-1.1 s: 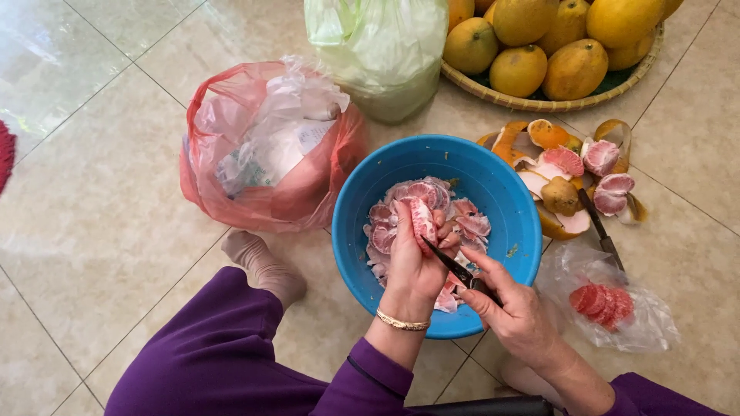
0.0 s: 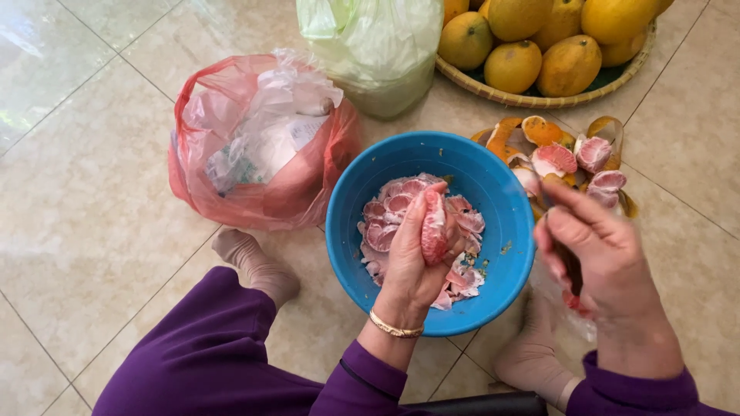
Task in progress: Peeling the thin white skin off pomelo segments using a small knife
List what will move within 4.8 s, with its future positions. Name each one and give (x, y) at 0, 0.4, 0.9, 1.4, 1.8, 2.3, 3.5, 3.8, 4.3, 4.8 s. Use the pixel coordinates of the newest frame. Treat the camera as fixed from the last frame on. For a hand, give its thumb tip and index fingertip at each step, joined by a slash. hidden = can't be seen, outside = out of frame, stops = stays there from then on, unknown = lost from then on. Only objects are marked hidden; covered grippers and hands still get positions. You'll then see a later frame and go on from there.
pink pomelo segment: (434, 226) (425, 224) (448, 236) (445, 227) (458, 239) (467, 248) (461, 252) (460, 250) (466, 258) (473, 257)
small dark paring knife: (569, 261) (465, 273) (474, 256) (478, 283) (485, 269) (491, 271) (495, 287) (496, 304) (508, 296) (522, 284)
left hand: (420, 197)/(443, 185) (402, 198)/(425, 184) (422, 211)/(445, 193) (420, 212)/(440, 190) (434, 229)/(451, 202) (448, 228)/(463, 201) (441, 234)/(449, 206) (443, 235)/(446, 202) (452, 244)/(440, 203) (461, 258)/(449, 217)
right hand: (546, 225)/(524, 198) (465, 296)/(468, 234) (469, 279)/(469, 226) (470, 301)/(471, 246) (478, 288)/(476, 230) (491, 297)/(481, 246) (492, 301)/(490, 235) (495, 316)/(486, 251) (498, 313)/(498, 248) (513, 307)/(508, 254)

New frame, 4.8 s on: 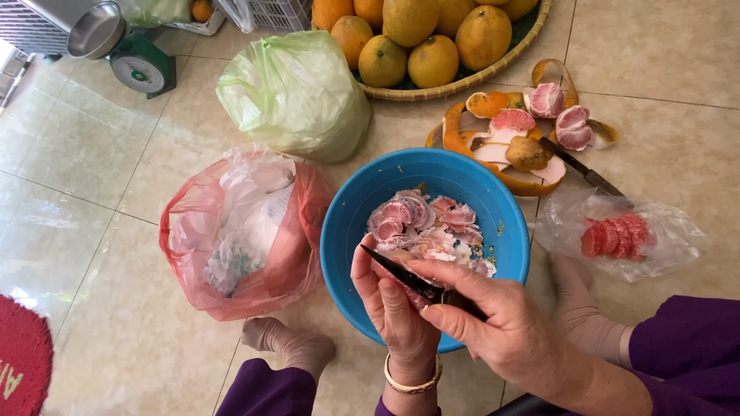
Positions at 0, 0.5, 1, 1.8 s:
pink pomelo segment: (400, 277) (373, 275) (364, 262) (372, 256)
small dark paring knife: (435, 294) (458, 255) (455, 257) (440, 252)
left hand: (387, 284)/(367, 248) (349, 262)/(336, 223) (342, 247)/(352, 214) (344, 243)/(353, 220)
right hand: (434, 319)/(413, 270) (460, 270)/(435, 228) (461, 265)/(449, 243) (421, 266)/(416, 244)

